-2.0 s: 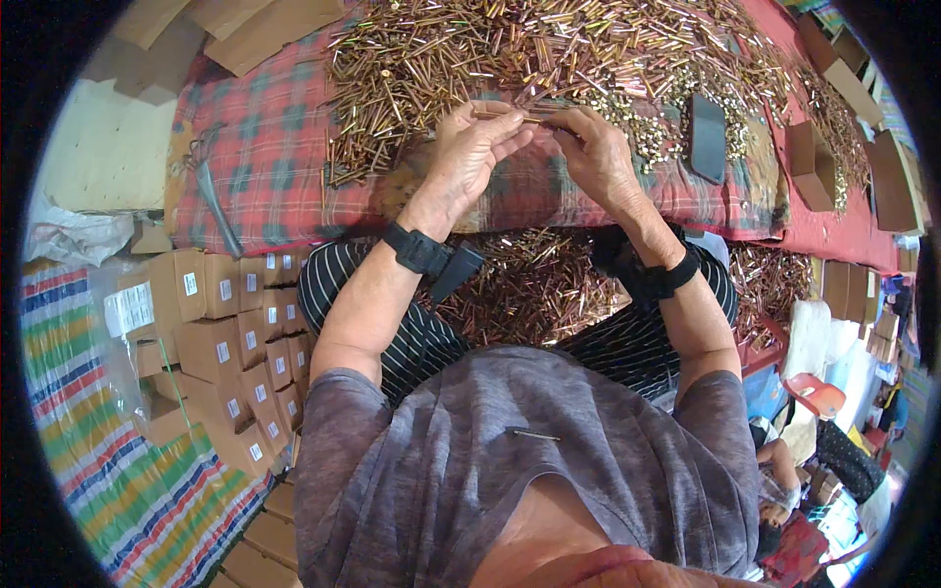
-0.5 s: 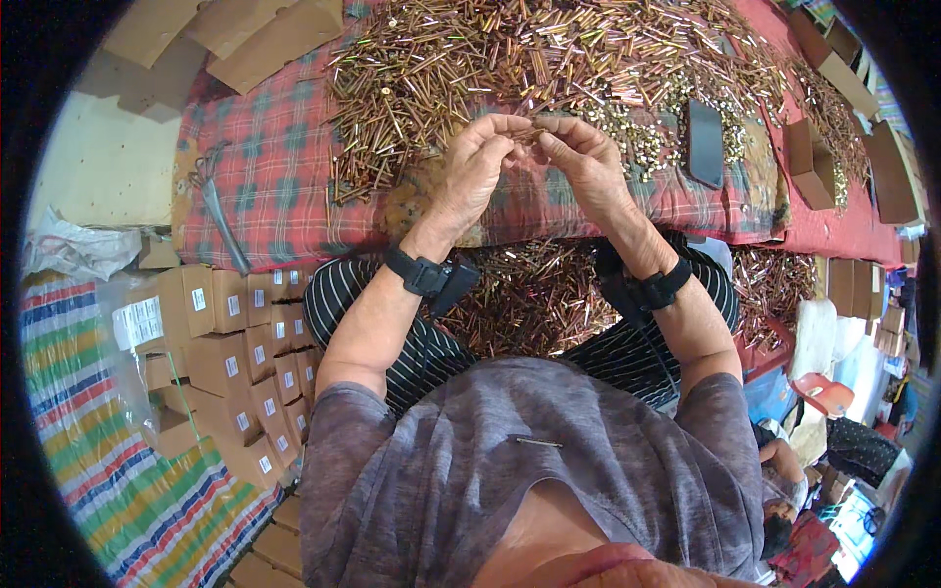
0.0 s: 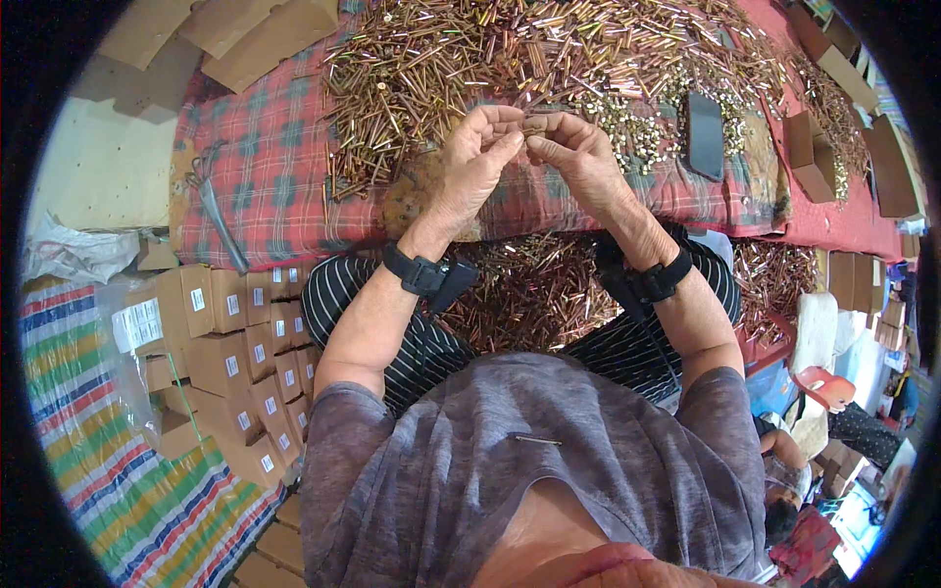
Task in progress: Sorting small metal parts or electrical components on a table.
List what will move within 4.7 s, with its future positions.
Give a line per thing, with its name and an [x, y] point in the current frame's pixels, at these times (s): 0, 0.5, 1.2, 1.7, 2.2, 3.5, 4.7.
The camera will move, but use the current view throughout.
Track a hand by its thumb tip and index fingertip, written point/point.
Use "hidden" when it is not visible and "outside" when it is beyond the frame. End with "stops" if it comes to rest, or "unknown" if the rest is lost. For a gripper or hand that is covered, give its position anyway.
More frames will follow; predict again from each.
brass-colored expansion bolt: [526, 131] [515, 130] [520, 127] [524, 134] [506, 128] [513, 127] [514, 140]
left hand: [520, 133]/[522, 119] [522, 139]/[526, 117] [515, 135]/[518, 112] [522, 137]/[524, 120] [500, 132]/[504, 132] [505, 134]/[510, 131] [508, 140]/[511, 137]
right hand: [534, 139]/[525, 130] [532, 145]/[531, 127] [549, 133]/[547, 108] [533, 140]/[532, 114] [557, 132]/[564, 124] [525, 131]/[521, 121] [518, 132]/[531, 136]

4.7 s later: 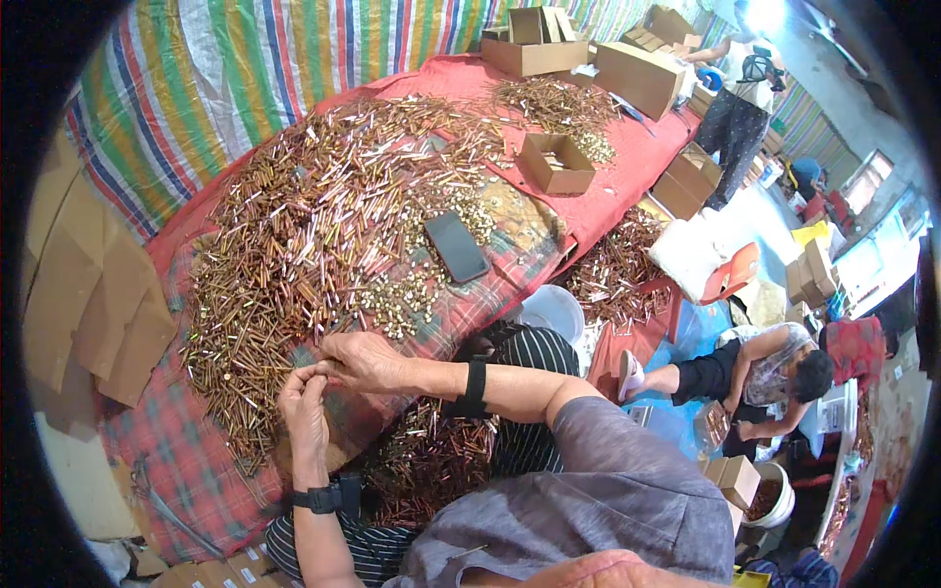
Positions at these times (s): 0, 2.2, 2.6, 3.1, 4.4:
brass-colored bolt: hidden [303, 367] [320, 357] [326, 366] [321, 366]
left hand: [321, 373]/[322, 369] [286, 361]/[288, 352] [317, 369]/[320, 353] [318, 374]/[322, 363] [312, 372]/[314, 371]
right hand: [321, 365]/[334, 358] [347, 353]/[335, 347] [344, 354]/[335, 343] [343, 363]/[336, 348] [329, 358]/[325, 353]

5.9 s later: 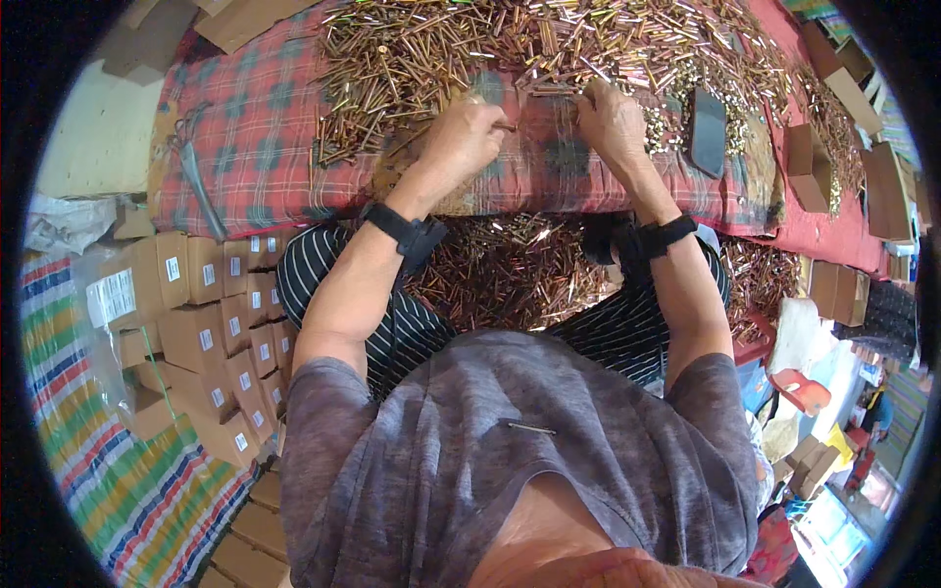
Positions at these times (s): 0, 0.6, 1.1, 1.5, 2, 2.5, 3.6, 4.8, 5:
brass-colored bolt: [504, 126] [507, 100] [513, 96] [524, 119] [513, 106] [513, 103] [521, 110] hidden hidden
brass-colored bolt: hidden hidden hidden hidden hidden hidden hidden [450, 82] [468, 92]
left hand: [502, 136]/[506, 129] [498, 86]/[498, 88] [495, 86]/[491, 80] [517, 115]/[525, 110] [505, 109]/[513, 106] [503, 104]/[505, 104] [517, 110]/[518, 112] [458, 99]/[452, 100] [473, 109]/[470, 109]
right hand: [576, 98]/[593, 102] [557, 103]/[550, 93] [538, 116]/[535, 97] [542, 127]/[533, 96] [592, 117]/[591, 108] [560, 103]/[554, 98] [534, 110]/[536, 110] [552, 120]/[558, 107] [554, 117]/[560, 105]

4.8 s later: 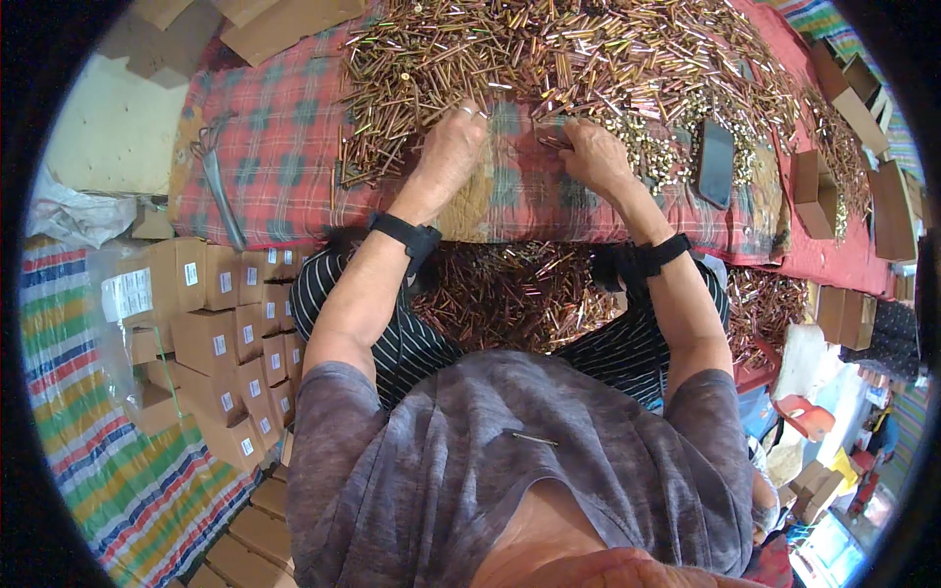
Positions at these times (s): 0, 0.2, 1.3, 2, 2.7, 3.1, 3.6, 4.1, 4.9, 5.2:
brass-colored bolt: [469, 110] [487, 121] [541, 143] [539, 139] [547, 141] [543, 143] [549, 145] hidden hidden hidden
left hand: [476, 128]/[470, 128] [491, 139]/[487, 139] [535, 140]/[543, 133] [531, 137]/[533, 142] [535, 137]/[538, 138] [537, 140]/[538, 139] [539, 150]/[541, 148] [468, 126]/[469, 120] [512, 122]/[522, 119] [506, 112]/[504, 109]
right hand: [566, 150]/[572, 138] [568, 147]/[574, 136] [548, 162]/[545, 144] [580, 138]/[587, 140] [563, 134]/[561, 131] [553, 144]/[553, 141] [554, 137]/[552, 158] [567, 147]/[577, 146] [571, 141]/[568, 127] [570, 147]/[570, 133]

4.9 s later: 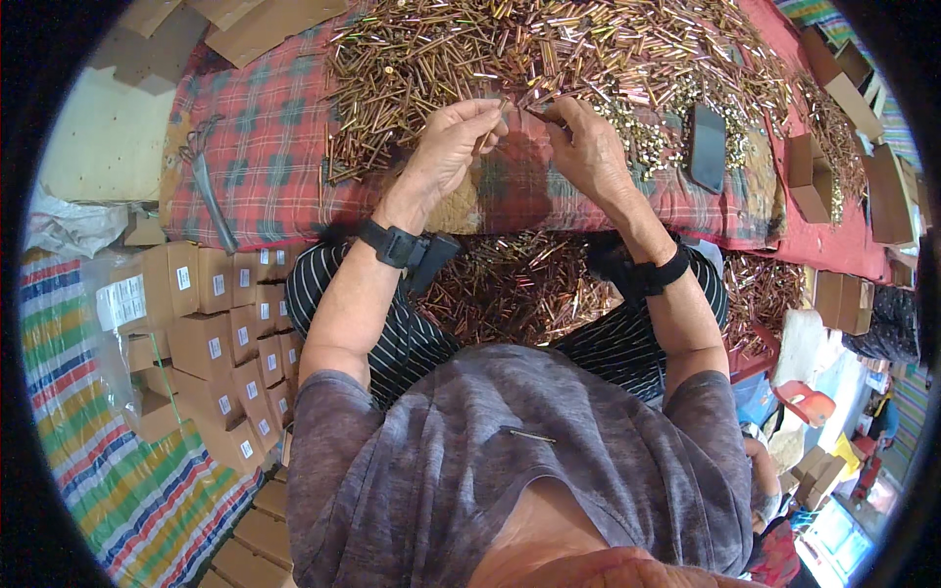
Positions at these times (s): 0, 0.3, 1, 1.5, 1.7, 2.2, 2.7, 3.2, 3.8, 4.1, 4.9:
brass-colored bolt: [504, 109] [503, 115] [495, 109] [503, 121] [504, 137] [503, 137] [512, 128] [517, 124] [535, 116] [534, 125] [528, 137]
copper-colored metal sleeve: [540, 116] [539, 121] [529, 128] [524, 131] hidden hidden hidden hidden hidden hidden hidden
left hand: [495, 111]/[506, 109] [488, 102]/[487, 99] [486, 102]/[478, 97] [483, 109]/[480, 104] [488, 121]/[493, 117] [496, 132]/[503, 134] [507, 123]/[512, 123] [506, 119]/[511, 116] [517, 121]/[521, 118] [515, 126]/[519, 123] [518, 135]/[519, 134]
right hand: [556, 128]/[553, 115] [555, 134]/[556, 120] [550, 143]/[546, 127] [546, 146]/[542, 134] [528, 160]/[533, 139] [563, 125]/[569, 120] [567, 127]/[572, 122] [534, 125]/[531, 117] [565, 117]/[556, 112] [549, 130]/[544, 118] [540, 130]/[541, 130]

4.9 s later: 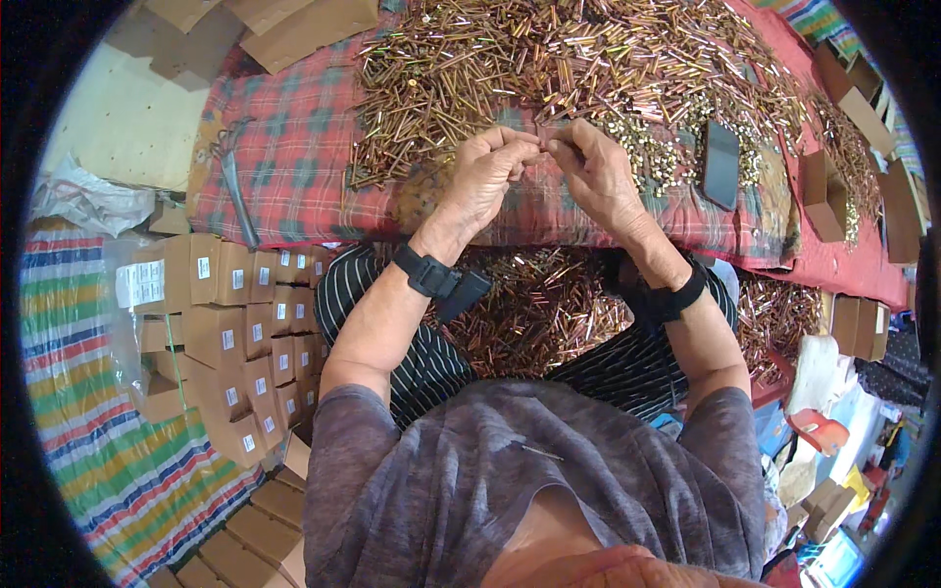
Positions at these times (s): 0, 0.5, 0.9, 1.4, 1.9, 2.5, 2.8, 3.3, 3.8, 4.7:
brass-colored bolt: [543, 148] [559, 218] hidden hidden hidden hidden hidden hidden hidden hidden
brass-colored bolt: hidden hidden [492, 131] [513, 129] [531, 135] [553, 137] [559, 149] [542, 147] [534, 143] [551, 157]
copper-colored metal sleeve: hidden hidden hidden [565, 131] [554, 147] [566, 132] hidden hidden hidden hidden
left hand: [533, 147]/[534, 146] [539, 181]/[540, 176] [484, 155]/[480, 150] [514, 129]/[509, 121] [515, 125]/[511, 123] [535, 140]/[541, 133] [548, 150]/[555, 149] [531, 152]/[533, 148] [527, 147]/[530, 149] [541, 153]/[542, 155]
right hand: [554, 141]/[556, 143] [582, 125]/[593, 147] [617, 120]/[615, 110] [564, 148]/[566, 136] [565, 160]/[559, 136] [581, 129]/[591, 116] [564, 147]/[561, 141] [601, 134]/[602, 131] [590, 128]/[593, 123] [556, 145]/[556, 158]

